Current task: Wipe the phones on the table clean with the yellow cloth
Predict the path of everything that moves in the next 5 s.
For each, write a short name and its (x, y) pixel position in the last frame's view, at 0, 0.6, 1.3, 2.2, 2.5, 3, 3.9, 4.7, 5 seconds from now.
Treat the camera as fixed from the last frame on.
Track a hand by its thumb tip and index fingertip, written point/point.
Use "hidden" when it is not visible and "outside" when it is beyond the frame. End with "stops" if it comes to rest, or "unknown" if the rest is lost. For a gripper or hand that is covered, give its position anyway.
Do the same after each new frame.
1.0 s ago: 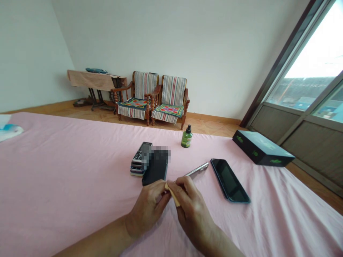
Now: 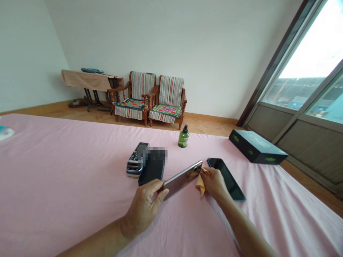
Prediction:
silver smartphone: (181, 181) (181, 177) (203, 171) (181, 185) (177, 186) (179, 183) (181, 182) (180, 180) (179, 178)
yellow cloth: (200, 183) (208, 181) (220, 176) (162, 211) (184, 199) (193, 188) (167, 203) (203, 177) (201, 176)
left hand: (168, 187)/(165, 198) (167, 181)/(164, 191) (173, 200)/(179, 182) (169, 194)/(176, 189) (170, 194)/(174, 190) (167, 194)/(172, 188) (167, 197)/(171, 200) (166, 191)/(171, 190) (165, 187)/(170, 181)
right hand: (198, 169)/(198, 175) (203, 169)/(198, 172) (219, 169)/(211, 159) (171, 216)/(159, 198) (194, 200)/(181, 181) (195, 179)/(187, 169) (176, 203)/(161, 197) (204, 168)/(200, 167) (204, 168)/(200, 164)

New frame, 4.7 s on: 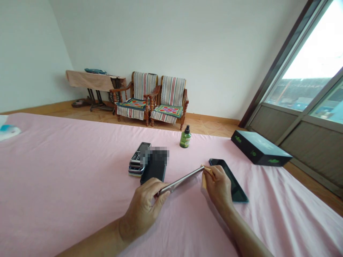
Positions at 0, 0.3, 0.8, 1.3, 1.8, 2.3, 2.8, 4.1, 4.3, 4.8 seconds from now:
silver smartphone: (181, 181) (180, 178) (182, 177) (184, 179) (183, 179) (181, 181) (183, 174) (185, 191) stops
yellow cloth: (204, 178) (203, 176) (203, 175) (203, 176) (201, 189) (189, 185) (199, 194) (188, 174) (185, 173) (185, 189)
left hand: (167, 191)/(172, 190) (166, 187)/(171, 181) (164, 187)/(175, 175) (163, 188)/(176, 177) (164, 184)/(173, 173) (164, 189)/(175, 178) (162, 188)/(163, 170) (179, 215)/(187, 207) stops
right hand: (205, 169)/(202, 167) (205, 169)/(202, 164) (204, 168)/(201, 161) (204, 170)/(199, 169) (204, 179)/(202, 187) (194, 185)/(183, 171) (195, 178)/(192, 183) (188, 166)/(184, 167) (188, 166)/(183, 170) (187, 180)/(182, 183)

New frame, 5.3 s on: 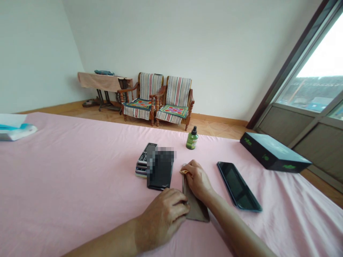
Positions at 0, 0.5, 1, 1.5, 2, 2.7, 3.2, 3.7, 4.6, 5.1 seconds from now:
yellow cloth: (185, 172) (187, 173) (187, 171) (194, 174) (189, 166) (183, 168) (192, 169) (193, 170) (189, 171) (186, 172)
right hand: (189, 172)/(182, 174) (191, 174)/(184, 176) (192, 174)/(185, 175) (195, 170)/(190, 170) (194, 167)/(187, 168) (188, 167)/(180, 170) (196, 168)/(190, 170) (195, 167)/(191, 172) (194, 172)/(190, 177) (190, 171)/(183, 175)

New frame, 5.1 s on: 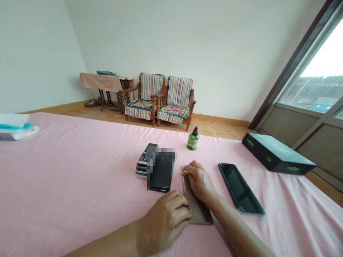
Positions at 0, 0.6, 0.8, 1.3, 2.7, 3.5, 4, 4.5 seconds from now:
yellow cloth: (186, 173) (195, 171) (195, 166) (192, 172) (192, 169) (194, 167) (192, 169) (190, 172)
right hand: (190, 172)/(183, 176) (198, 168)/(194, 170) (198, 168)/(192, 168) (197, 171)/(189, 174) (192, 171)/(190, 171) (195, 166)/(190, 169) (194, 169)/(190, 174) (193, 173)/(188, 177)

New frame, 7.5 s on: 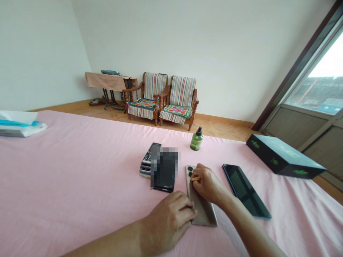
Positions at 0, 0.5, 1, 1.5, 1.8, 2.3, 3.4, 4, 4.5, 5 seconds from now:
yellow cloth: (195, 179) (197, 178) (197, 175) (190, 173) (191, 172) (195, 173) (187, 172) (192, 192) (197, 215) (212, 223)
left hand: (193, 221)/(201, 219) (194, 221)/(202, 220) (193, 222)/(201, 219) (193, 221)/(202, 219) (193, 221)/(202, 219) (194, 221)/(203, 220) (194, 223)/(201, 220) (189, 222)/(191, 219) (190, 227)/(201, 199) (190, 228)/(200, 205)
right hand: (199, 180)/(195, 184) (201, 179)/(197, 182) (201, 177)/(195, 178) (194, 173)/(188, 175) (195, 172)/(190, 176) (197, 174)/(195, 177) (190, 173)/(183, 176) (197, 208)/(193, 216) (201, 218)/(202, 232) (215, 229)/(208, 242)

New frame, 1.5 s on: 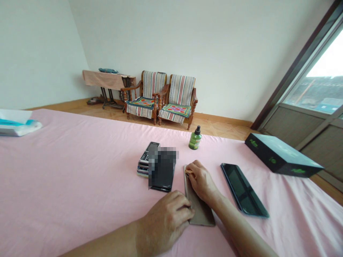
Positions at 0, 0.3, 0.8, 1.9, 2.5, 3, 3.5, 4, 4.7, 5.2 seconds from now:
yellow cloth: (189, 172) (189, 171) (194, 172) (186, 172) (190, 192) (195, 215) (210, 224) (200, 219) (212, 196) (210, 198)
left hand: (191, 221)/(200, 219) (191, 221)/(200, 219) (192, 221)/(201, 221) (192, 223)/(199, 220) (187, 222)/(189, 219) (188, 227)/(199, 199) (187, 228)/(198, 205) (191, 226)/(196, 214) (188, 225)/(198, 212) (192, 229)/(195, 214)
right hand: (192, 172)/(186, 175) (193, 171)/(188, 175) (196, 173)/(193, 176) (189, 172)/(181, 176) (195, 208)/(190, 216) (199, 218)/(199, 232) (214, 229)/(205, 243) (196, 219)/(195, 232) (213, 198)/(208, 203) (209, 198)/(206, 205)

